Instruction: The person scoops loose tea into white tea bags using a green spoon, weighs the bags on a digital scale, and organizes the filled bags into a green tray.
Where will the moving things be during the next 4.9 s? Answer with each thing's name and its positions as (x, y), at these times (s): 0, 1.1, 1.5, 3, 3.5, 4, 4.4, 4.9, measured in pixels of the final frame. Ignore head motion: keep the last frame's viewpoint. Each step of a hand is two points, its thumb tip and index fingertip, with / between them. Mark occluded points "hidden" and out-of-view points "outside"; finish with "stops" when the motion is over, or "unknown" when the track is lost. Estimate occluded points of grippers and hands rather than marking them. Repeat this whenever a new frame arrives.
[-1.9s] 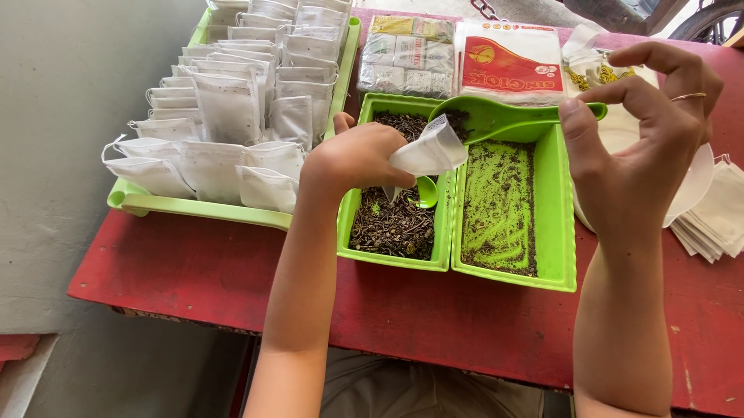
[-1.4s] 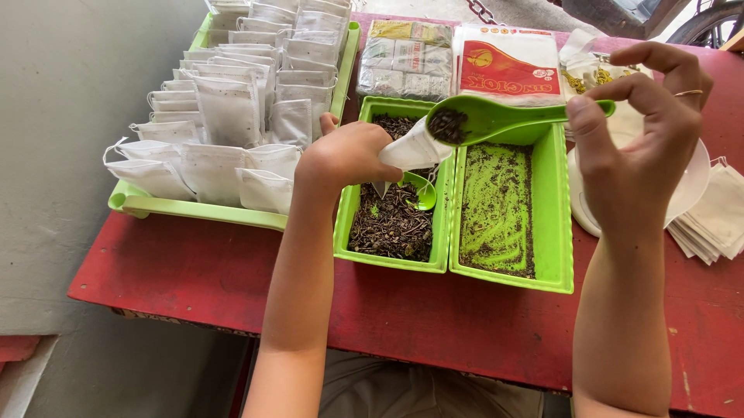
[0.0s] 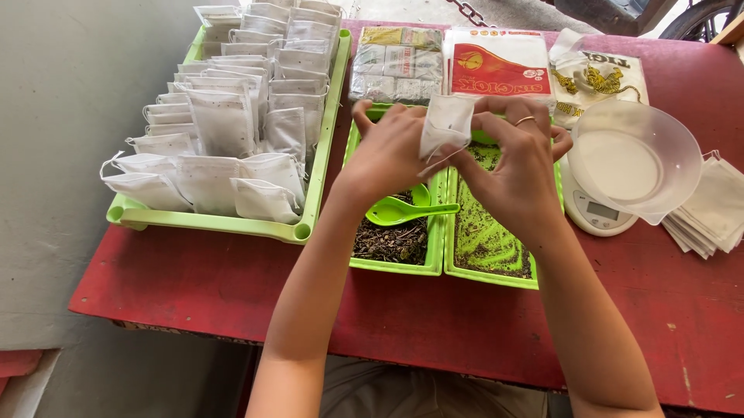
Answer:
white drawstring tea bag: (445, 131) (491, 109) (495, 128) (617, 112) (650, 132) (634, 125) stops
left hand: (453, 160)/(432, 148) (456, 164)/(456, 157) (469, 165)/(474, 155) (580, 101)/(573, 112) (607, 110)/(612, 123) (589, 96)/(587, 91) (621, 103)/(603, 94) (619, 110)/(611, 109)
right hand: (439, 150)/(461, 136) (481, 141)/(486, 113) (467, 145)/(484, 109) (636, 120)/(654, 117) (673, 140)/(679, 143) (715, 149)/(712, 139) (696, 131)/(687, 127) (670, 130)/(678, 128)

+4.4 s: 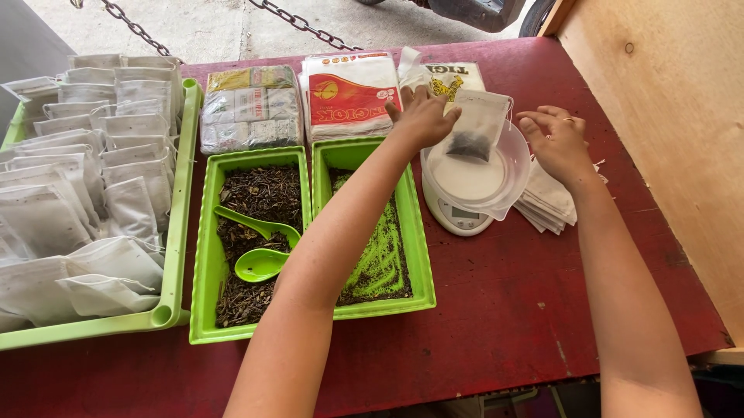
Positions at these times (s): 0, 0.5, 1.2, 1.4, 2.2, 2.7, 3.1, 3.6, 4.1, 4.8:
white drawstring tea bag: (477, 125) (481, 127) (341, 87) (237, 104) (27, 239) (35, 219) (14, 229) stops
white drawstring tea bag: (553, 189) (553, 189) (553, 189) (553, 189) (553, 189) (553, 189) (553, 189) (553, 189) (553, 189) (567, 177)
left hand: (460, 108)/(448, 100) (463, 112)/(457, 112) (308, 78)/(308, 80) (205, 90)/(201, 88) outside outside (1, 191)/outside (323, 128)/(328, 120) (526, 161)/(538, 159) (540, 184)/(538, 179)
right hand: (523, 121)/(519, 117) (505, 124)/(511, 121) (373, 78)/(377, 72) (267, 93)/(274, 87) (59, 222)/(76, 219) (75, 204)/(85, 195) (129, 177)/(130, 167) (348, 116)/(349, 113) (570, 163)/(571, 157) (577, 170)/(579, 169)

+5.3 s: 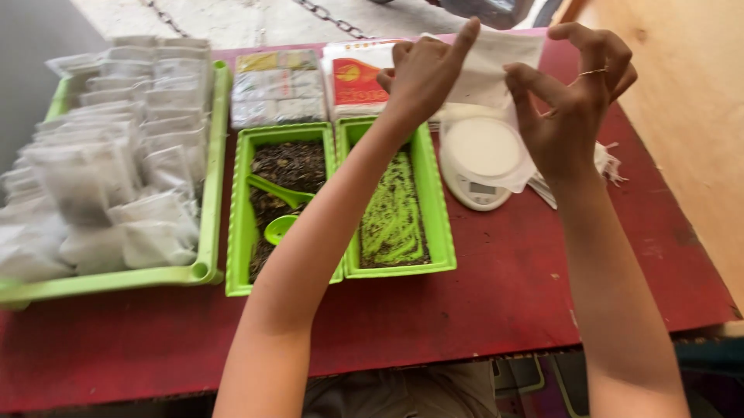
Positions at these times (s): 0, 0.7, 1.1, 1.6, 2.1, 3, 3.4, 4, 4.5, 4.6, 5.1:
white drawstring tea bag: (494, 70) (314, 133) (317, 144) (299, 144) (271, 130) (299, 152) (301, 159) (299, 116) (295, 134) (290, 140) (250, 120)
left hand: (478, 21)/(448, 81) (334, 111)/(328, 87) (341, 142)/(313, 117) (340, 140)/(327, 137) (287, 129)/(279, 141) (338, 149)/(319, 125) (324, 136)/(317, 140) (327, 140)/(311, 142) (317, 145)/(303, 146) (333, 157)/(308, 122) (261, 152)/(243, 118)
right hand: (504, 65)/(507, 71) (352, 94)/(352, 87) (340, 121)/(360, 117) (335, 143)/(328, 113) (356, 110)/(352, 101) (341, 140)/(358, 134) (341, 135)/(341, 125) (350, 123)/(355, 92) (345, 121)/(347, 90) (347, 114)/(355, 103) (328, 180)/(334, 159)

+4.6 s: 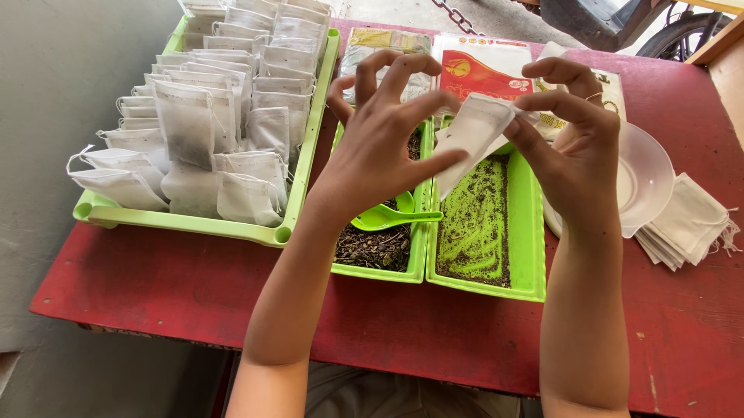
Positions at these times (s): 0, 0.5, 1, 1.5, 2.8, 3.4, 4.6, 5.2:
green plastic spoon: (391, 218) (391, 218) (385, 209) (370, 204) (387, 232) (371, 181) (457, 164) (478, 120)
white drawstring tea bag: (472, 137) (396, 100) (382, 98) (388, 106) (387, 110) (383, 110) (376, 129) (406, 147)
left hand: (465, 158)/(451, 116) (378, 134)/(370, 95) (369, 134)/(356, 101) (373, 141)/(365, 110) (375, 145)/(363, 109) (371, 144)/(358, 112) (367, 160)/(351, 142) (407, 189)/(389, 175)
right hand: (502, 117)/(514, 108) (443, 179)/(450, 158) (419, 206)/(420, 193) (398, 197)/(393, 197) (396, 230)/(398, 228) (383, 187)/(386, 179) (504, 135)/(506, 127) (529, 111)/(521, 110)

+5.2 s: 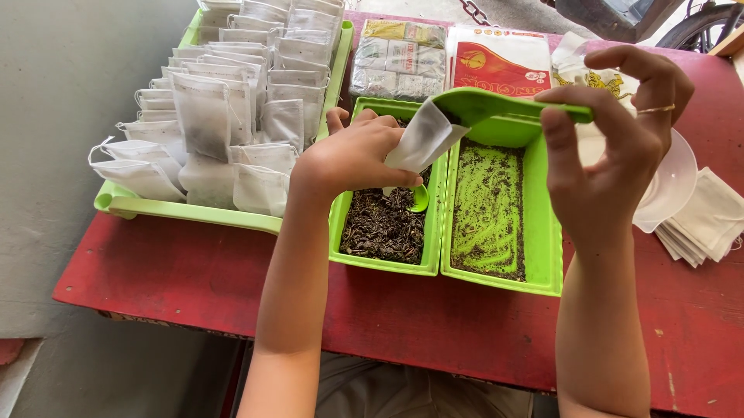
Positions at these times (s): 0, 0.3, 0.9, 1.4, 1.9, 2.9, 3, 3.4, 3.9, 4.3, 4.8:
green plastic spoon: (502, 107) (503, 84) (403, 209) (397, 218) stops
white drawstring tea bag: (421, 139) (412, 133) (401, 88) (454, 127) (481, 112) (502, 75) (508, 78) (503, 96) (488, 145) (485, 154) (463, 149)
left hand: (421, 182)/(402, 168) (413, 170)/(394, 162) (406, 115)/(384, 136) (445, 146)/(424, 175) (463, 150)/(464, 147) (477, 150)/(478, 137) (482, 152)/(472, 135) (474, 160)/(472, 107) (489, 167)/(474, 117) (477, 125)/(467, 122) (468, 124)/(460, 122)
right hand: (551, 99)/(541, 99) (564, 115)/(561, 92) (427, 192)/(440, 196) (455, 140)/(446, 125) (490, 128)/(494, 125) (486, 136)/(498, 123) (488, 139)/(492, 126) (490, 146)/(490, 134) (493, 131)/(507, 116) (467, 145)/(494, 130) (487, 130)/(492, 124)

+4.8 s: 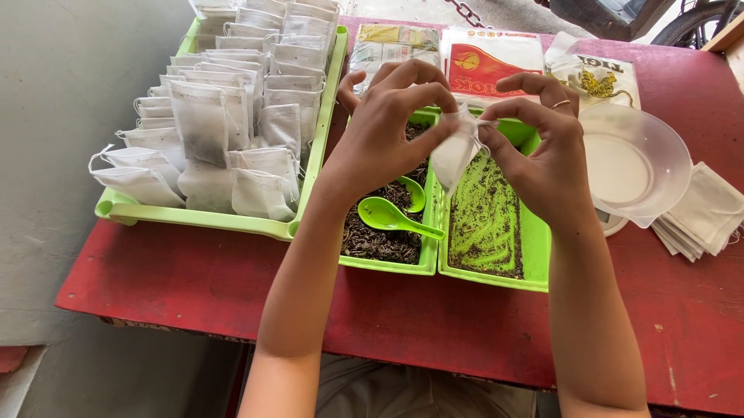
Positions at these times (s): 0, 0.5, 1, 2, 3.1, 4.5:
green plastic spoon: (394, 217) (394, 217) (394, 217) (399, 194) (422, 175) (511, 110)
white drawstring tea bag: (456, 149) (456, 142) (442, 117) (412, 97) (399, 107) (404, 142)
left hand: (460, 123)/(452, 122) (465, 141)/(446, 113) (427, 169)/(420, 147) (407, 145)/(379, 124) (392, 154)/(374, 134) (381, 182)/(370, 165)
right hand: (479, 129)/(484, 123) (483, 127)/(494, 124) (482, 128)/(489, 104) (409, 175)/(428, 169) (453, 156)/(469, 153) (577, 93)/(589, 103)

